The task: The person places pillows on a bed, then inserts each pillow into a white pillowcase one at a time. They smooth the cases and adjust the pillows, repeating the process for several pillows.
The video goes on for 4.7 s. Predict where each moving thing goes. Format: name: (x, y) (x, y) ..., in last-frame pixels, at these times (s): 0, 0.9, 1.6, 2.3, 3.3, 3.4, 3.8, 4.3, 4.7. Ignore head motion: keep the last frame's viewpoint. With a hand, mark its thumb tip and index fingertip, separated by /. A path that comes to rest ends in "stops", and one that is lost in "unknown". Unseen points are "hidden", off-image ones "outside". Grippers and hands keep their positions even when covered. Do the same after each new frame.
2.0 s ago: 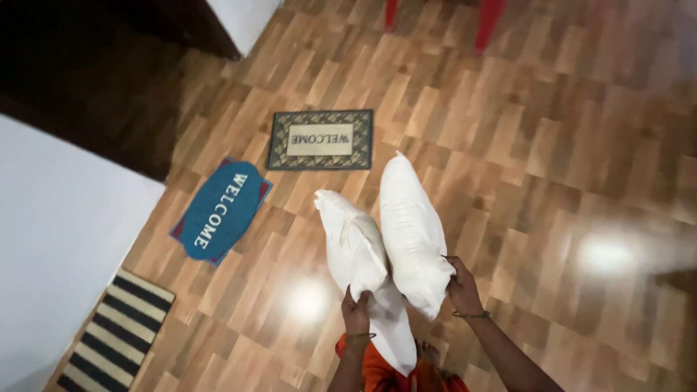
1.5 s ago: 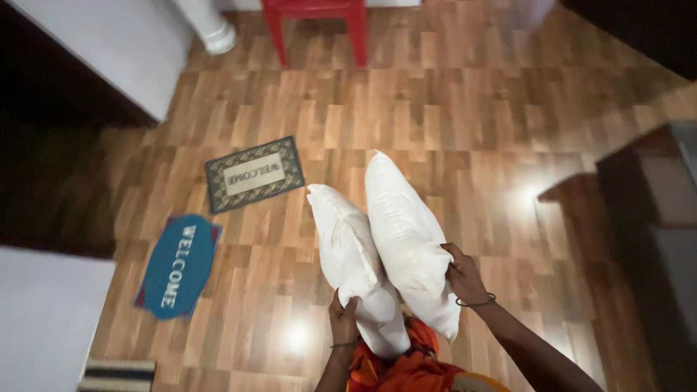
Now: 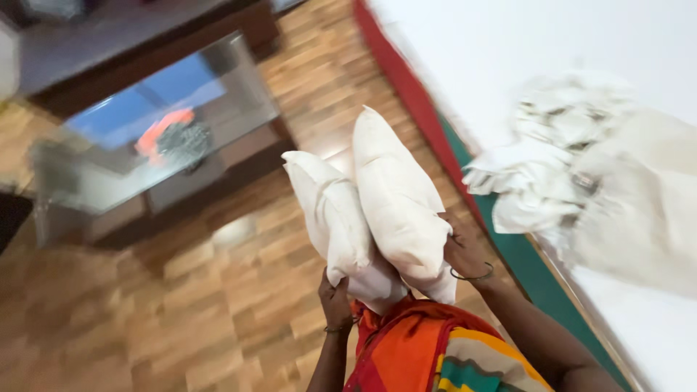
off-white pillow with red tag: (338, 229) (589, 139) (668, 178) outside (694, 170) outside outside outside outside
off-white pillow: (401, 201) outside outside outside stops
left hand: (345, 274)/(343, 262) (524, 170)/(542, 162) (678, 173)/(670, 162) (661, 211)/(658, 193) (583, 205)/(599, 199) (583, 204)/(599, 199) (585, 210)/(601, 204) (591, 214)/(606, 208) (630, 189)/(648, 182)
right hand: (438, 233)/(432, 220) outside outside outside (631, 200)/(684, 202) (636, 201)/(694, 208) (637, 211)/outside (633, 209)/(694, 220) (626, 209)/(685, 224)

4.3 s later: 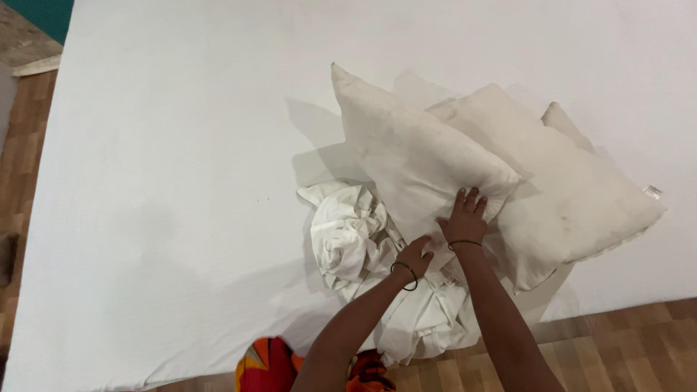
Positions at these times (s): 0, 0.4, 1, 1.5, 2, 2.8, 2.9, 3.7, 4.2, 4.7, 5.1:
off-white pillow with red tag: (419, 158) (420, 152) (436, 141) (457, 140) (324, 104) (291, 136) (295, 128) (298, 129) (294, 136) (288, 150) (293, 138)
crumpled white pillowcase bundle: (348, 234) (348, 234) (348, 234) (348, 234) (348, 234) (411, 228) (407, 199) (389, 165) (393, 167) (406, 167) (411, 171)
left hand: (432, 253)/(428, 235) (418, 214)/(414, 195) (416, 197)/(424, 174) (408, 174)/(412, 149) (371, 129)/(368, 107) (355, 163)/(354, 154) (355, 162)/(355, 154) (359, 162)/(359, 157) (360, 170)/(359, 160) (357, 191)/(358, 175) (346, 149)/(339, 135)
right hand: (438, 220)/(464, 189) (435, 224)/(463, 193) (449, 203)/(478, 189) (463, 150)/(467, 166) (379, 148)/(392, 144) (425, 184)/(429, 173) (435, 151)/(445, 141) (394, 146)/(403, 133) (411, 165)/(414, 152) (404, 201)/(405, 168) (396, 200)/(405, 170)

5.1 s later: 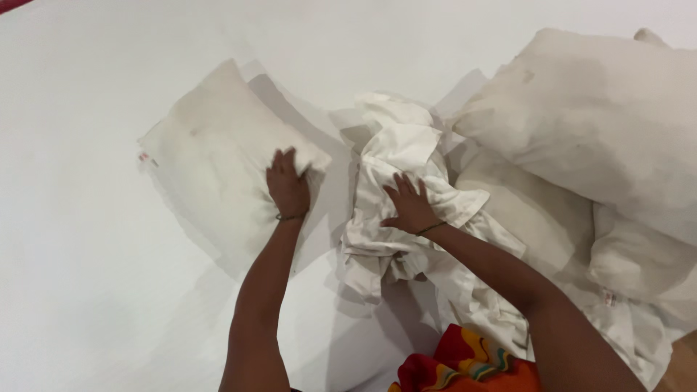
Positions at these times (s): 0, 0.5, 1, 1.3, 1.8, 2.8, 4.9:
off-white pillow with red tag: (229, 163) (386, 137) (673, 163) outside outside (574, 121) (574, 121)
white pillowcase: hidden hidden (430, 248) (430, 248) (430, 248) (387, 216) (312, 179)
crumpled white pillowcase bundle: (401, 185) (431, 173) stops
left hand: (305, 168)/(293, 150) (427, 189)/(424, 160) (396, 249)/(403, 221) (392, 250)/(398, 223) (387, 245)/(389, 212) (313, 210)/(319, 204) (261, 169)/(253, 144)
right hand: (381, 226)/(386, 185) (446, 166)/(450, 158) outside outside outside (430, 189)/(435, 190) (409, 101)/(397, 95)

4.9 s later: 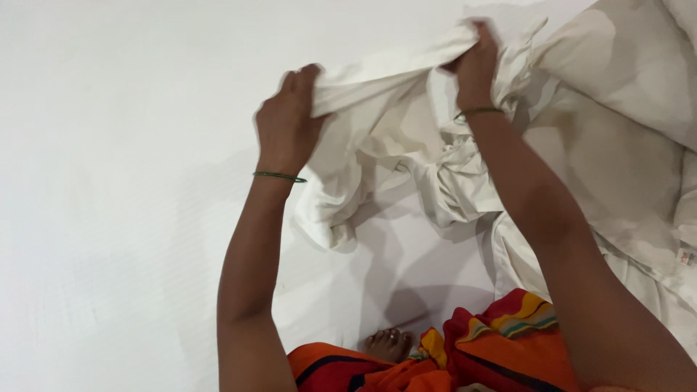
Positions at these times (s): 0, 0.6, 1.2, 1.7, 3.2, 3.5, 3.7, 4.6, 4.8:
off-white pillow with red tag: (684, 22) (684, 22) (684, 22) (684, 22) (684, 22) (684, 22) (684, 22) outside outside
white pillowcase: (365, 120) (341, 89) (408, 88) (436, 62) (377, 139) (372, 126) (359, 121) (319, 146) (319, 146)
left hand: (317, 102)/(311, 74) (268, 68)/(262, 34) (417, 147)/(365, 101) (299, 75)/(291, 41) (356, 232)/(355, 211) (422, 230)/(433, 204) (477, 199)/(488, 165) (599, 122)/(585, 121) (556, 128)/(546, 120)
right hand: (473, 37)/(459, 31) (420, 109)/(424, 99) (421, 40)/(418, 14) outside (461, 209)/(452, 188) (466, 214)/(465, 211) (480, 183)/(486, 175) (654, 132)/(696, 116) (604, 145)/(640, 129)

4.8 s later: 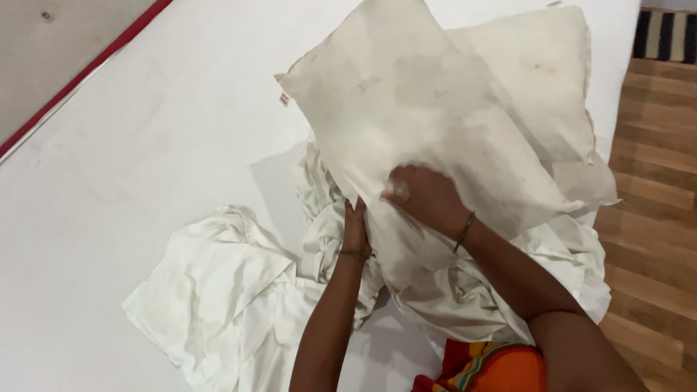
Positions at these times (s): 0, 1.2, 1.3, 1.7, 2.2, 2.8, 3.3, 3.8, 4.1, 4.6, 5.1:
off-white pillow with red tag: (419, 142) (285, 305) (289, 307) (282, 314) (295, 310) (288, 343) (313, 387) outside (308, 363) (327, 329) (338, 322)
white pillowcase: (223, 299) (223, 299) (223, 299) (223, 299) (223, 299) (233, 347) (216, 308) (212, 312) (201, 294) (222, 300) (231, 311)
left hand: (363, 195)/(359, 187) (302, 339)/(282, 340) (296, 342)/(283, 348) (329, 310)/(314, 293) (348, 306)/(337, 288) (248, 388)/(244, 375) (237, 388)/(237, 387) outside/(196, 374) outside/(193, 369) (278, 351)/(266, 312) (265, 259)/(227, 249)
right hand: (388, 197)/(399, 173) (310, 261)/(299, 237) (307, 254)/(311, 233) (308, 298)/(311, 260) (310, 292)/(313, 249) (317, 302)/(310, 258) (357, 361)/(339, 333) outside/(331, 378) (333, 345)/(324, 310) (311, 314)/(317, 284) (319, 326)/(312, 308)

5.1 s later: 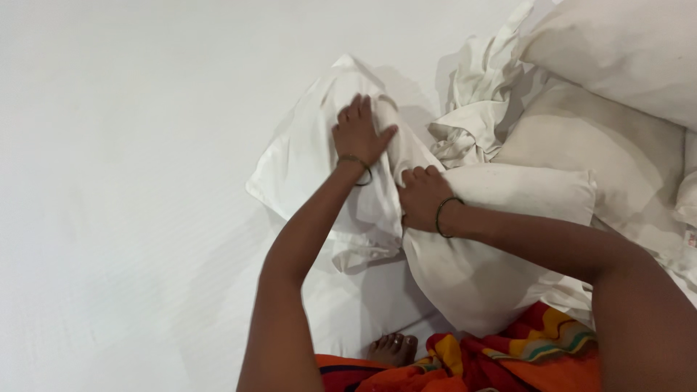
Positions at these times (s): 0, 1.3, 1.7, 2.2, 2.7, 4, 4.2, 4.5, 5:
off-white pillow with red tag: (446, 223) (431, 217) (414, 228) (388, 202) (374, 169) (382, 172) (386, 172) (375, 181) (360, 179)
white pillowcase: (321, 158) (368, 112) (386, 117) (348, 128) (352, 104) (367, 106) (367, 113) (353, 115) (339, 112)
left hand: (392, 129)/(365, 96) (384, 175)/(385, 168) (400, 213)/(392, 202) (317, 202)/(312, 196) (301, 204)/(301, 204) (344, 251)/(348, 241) (371, 245)/(376, 240) (376, 265)/(375, 244) (371, 260)/(376, 248)
right hand: (409, 217)/(410, 199) (404, 159)/(419, 149) (392, 149)/(404, 127) (390, 273)/(369, 230) (384, 179)/(369, 159) (375, 216)/(353, 218) (378, 235)/(355, 223) (388, 237)/(373, 208) (402, 197)/(426, 159)

